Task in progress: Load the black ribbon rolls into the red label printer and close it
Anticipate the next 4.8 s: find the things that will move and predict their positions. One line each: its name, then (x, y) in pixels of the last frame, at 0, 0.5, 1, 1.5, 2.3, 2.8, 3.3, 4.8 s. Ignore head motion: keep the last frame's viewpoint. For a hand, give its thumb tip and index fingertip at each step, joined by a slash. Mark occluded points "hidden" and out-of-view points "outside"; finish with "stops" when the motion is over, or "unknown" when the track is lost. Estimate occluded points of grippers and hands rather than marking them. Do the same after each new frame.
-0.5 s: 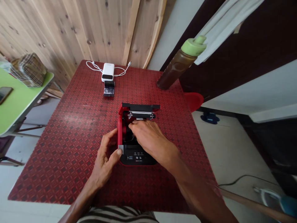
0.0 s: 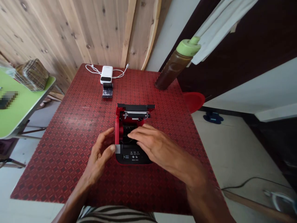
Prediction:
black ribbon roll with white core: (129, 131) (132, 135) hidden hidden hidden (132, 132) (126, 131) (162, 116)
left hand: (115, 142)/(115, 128) (121, 113)/(121, 117) (121, 138)/(117, 124) (120, 142)/(116, 128) (120, 142)/(117, 130) (118, 145)/(116, 130) stops
right hand: (139, 138)/(128, 143) (146, 150)/(137, 152) (143, 152)/(136, 148) (151, 158)/(151, 144) (145, 163)/(159, 148) (150, 140)/(141, 136) (129, 126)/(123, 125) (158, 118)/(161, 116)

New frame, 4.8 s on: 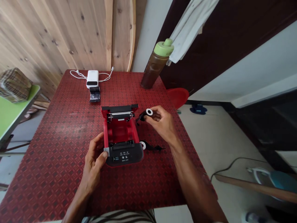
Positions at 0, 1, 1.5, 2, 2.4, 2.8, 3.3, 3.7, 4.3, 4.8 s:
black ribbon roll with white core: (147, 114) (138, 119) stops
black ribbon roll with white core: (143, 146) (144, 146) (148, 151) (117, 134) (117, 135) (116, 134) (118, 135) (120, 136) hidden hidden
left hand: (105, 149)/(104, 134) (106, 148)/(105, 133) (105, 148)/(104, 133) (106, 149)/(105, 134) (106, 150)/(105, 134) (106, 149)/(105, 133) (99, 139)/(99, 128) (101, 109)/(105, 115) (109, 140)/(106, 126) (108, 145)/(105, 131)
right hand: (144, 117)/(147, 114) (144, 148)/(142, 143) (150, 154)/(145, 146) (125, 134)/(117, 132) (122, 132)/(117, 136) (124, 137)/(114, 140) (124, 136)/(124, 145) (133, 148)/(126, 152) (134, 150)/(126, 149) (144, 154)/(139, 144)

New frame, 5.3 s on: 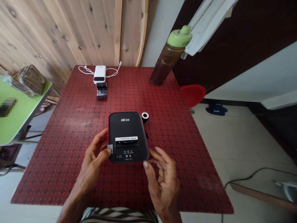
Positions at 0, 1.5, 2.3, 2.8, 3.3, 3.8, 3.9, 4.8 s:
black ribbon roll with white core: (144, 117) (144, 117) (144, 117) (144, 117) (144, 117) (143, 116) (144, 116) (122, 130)
black ribbon roll with white core: hidden (121, 130) (157, 153) (150, 149) stops
right hand: (147, 162)/(155, 149) (124, 128)/(119, 128) (156, 156)/(151, 150) (162, 151)/(155, 139) (168, 108)/(166, 111) (142, 121)/(141, 116) (144, 119)/(143, 114) (128, 130)/(120, 132)

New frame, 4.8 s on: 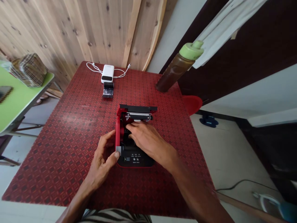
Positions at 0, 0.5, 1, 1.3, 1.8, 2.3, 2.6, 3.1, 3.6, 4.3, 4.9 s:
left hand: (119, 149)/(117, 132) (119, 149)/(117, 132) (118, 148)/(117, 132) (112, 115)/(113, 105) (124, 134)/(117, 119) (124, 138)/(119, 123) (121, 143)/(117, 127) (120, 145)/(116, 128) (118, 144)/(116, 129) (118, 145)/(116, 129) (108, 146)/(114, 130)
right hand: (134, 133)/(126, 133) (134, 132)/(124, 132) (134, 142)/(134, 150) (140, 143)/(134, 147) (144, 153)/(136, 150) (143, 151)/(134, 149) (150, 157)/(151, 142) (140, 161)/(158, 141) (139, 161)/(165, 140) (150, 156)/(156, 141) (129, 132)/(125, 134)

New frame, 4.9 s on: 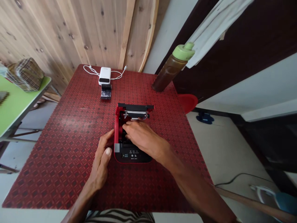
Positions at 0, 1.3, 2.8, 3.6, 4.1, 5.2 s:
black ribbon roll with white core: (126, 133) (148, 120) stops
black ribbon roll with white core: (156, 152) (156, 152) (127, 133) (128, 133) (130, 134) hidden
left hand: (108, 146)/(114, 131) (112, 145)/(114, 130) (112, 145)/(116, 130) (112, 145)/(115, 130) (113, 120)/(113, 110) (122, 134)/(118, 122)
right hand: (129, 132)/(124, 134) (151, 127)/(149, 117) (129, 130)/(125, 132) (135, 139)/(129, 144) (140, 140)/(136, 147) (141, 147)/(136, 147)

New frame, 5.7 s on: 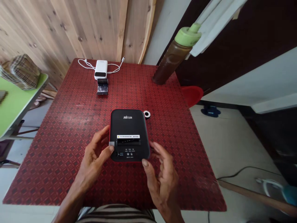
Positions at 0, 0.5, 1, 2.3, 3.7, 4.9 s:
black ribbon roll with white core: (147, 115) (147, 115) (147, 115) (147, 115) (149, 115) (124, 129)
black ribbon roll with white core: hidden hidden (127, 129) (145, 128) (148, 141) hidden
right hand: (146, 158)/(153, 144) (141, 161)/(155, 145) (143, 160)/(154, 145) (147, 132)/(144, 126) (144, 119)/(144, 114) (129, 125)/(123, 129)

